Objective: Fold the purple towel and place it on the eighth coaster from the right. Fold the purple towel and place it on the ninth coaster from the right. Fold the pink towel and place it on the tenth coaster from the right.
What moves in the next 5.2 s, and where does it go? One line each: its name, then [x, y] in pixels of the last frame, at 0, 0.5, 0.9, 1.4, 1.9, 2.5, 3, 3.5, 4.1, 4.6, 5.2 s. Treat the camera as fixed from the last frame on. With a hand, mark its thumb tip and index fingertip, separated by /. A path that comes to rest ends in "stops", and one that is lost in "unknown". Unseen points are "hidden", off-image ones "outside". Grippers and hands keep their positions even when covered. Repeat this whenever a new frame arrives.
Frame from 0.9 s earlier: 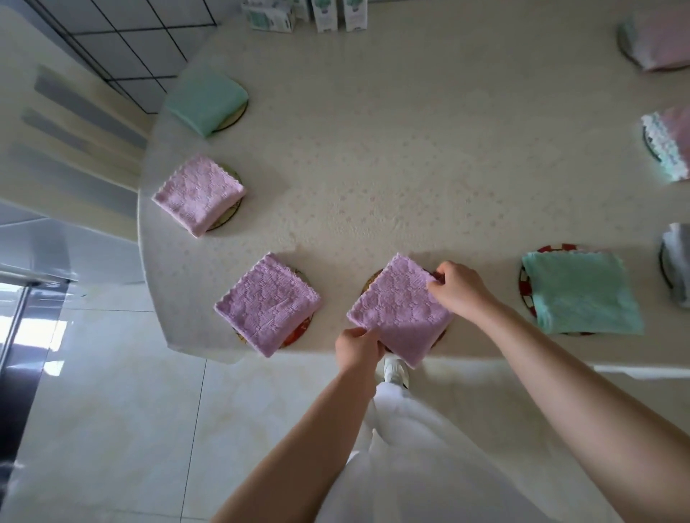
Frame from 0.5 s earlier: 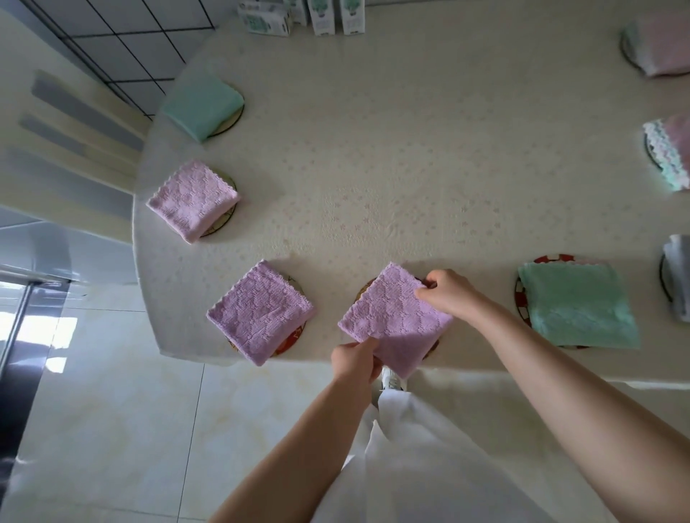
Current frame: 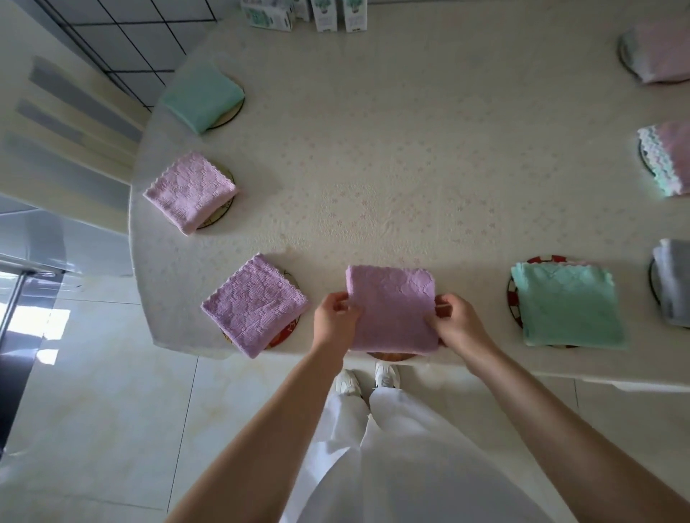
folded purple towel: [254, 305] [254, 305] [254, 305] [250, 305] [252, 304] [262, 300] [264, 306] [269, 313] stops
folded pink towel: [191, 192] [191, 192] [191, 192] [191, 192] [191, 192] [191, 192] [191, 192] [191, 192] [186, 193] [178, 184] [190, 191]
left hand: [357, 308]/[355, 297] [352, 315]/[348, 309] [297, 318]/[296, 311] [232, 340]/[232, 337] [239, 335]/[234, 337] [220, 309]/[220, 301] [212, 312]/[212, 307] [169, 249]/[172, 245] [167, 223]/[169, 217] [164, 206]/[167, 205] [159, 194]/[159, 189]
right hand: [427, 315]/[427, 307] [433, 320]/[435, 313] [404, 291]/[404, 276] [288, 293]/[292, 279] [280, 290]/[286, 294] [287, 309]/[290, 303] [291, 311]/[296, 310] [251, 216]/[254, 211] [201, 185]/[229, 175] [198, 170]/[205, 169] [218, 201]/[226, 196]

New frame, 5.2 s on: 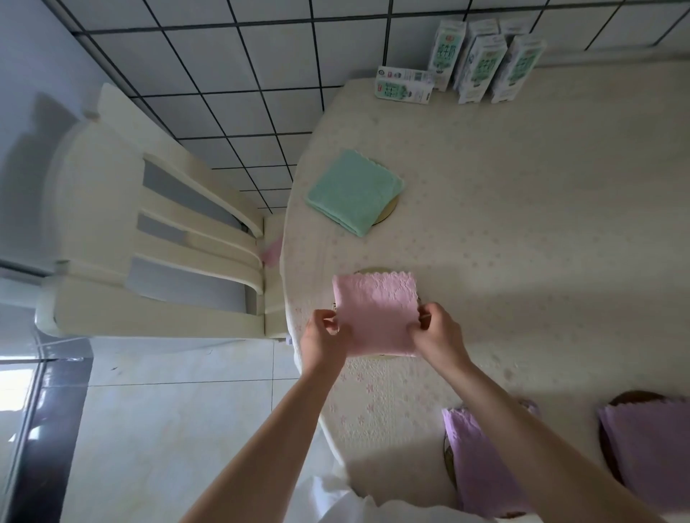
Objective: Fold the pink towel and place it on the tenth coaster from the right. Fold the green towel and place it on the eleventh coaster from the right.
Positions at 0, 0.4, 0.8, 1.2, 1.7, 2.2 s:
left hand: [345, 322]/[337, 313] [329, 308]/[324, 290] [337, 233]/[334, 227] [346, 224]/[344, 219] [332, 201]/[327, 186] [324, 203]/[319, 192]
right hand: [415, 323]/[416, 313] [431, 297]/[431, 286] [402, 199]/[401, 191] [376, 172]/[378, 173] [382, 167]/[385, 165] [387, 200]/[387, 170]

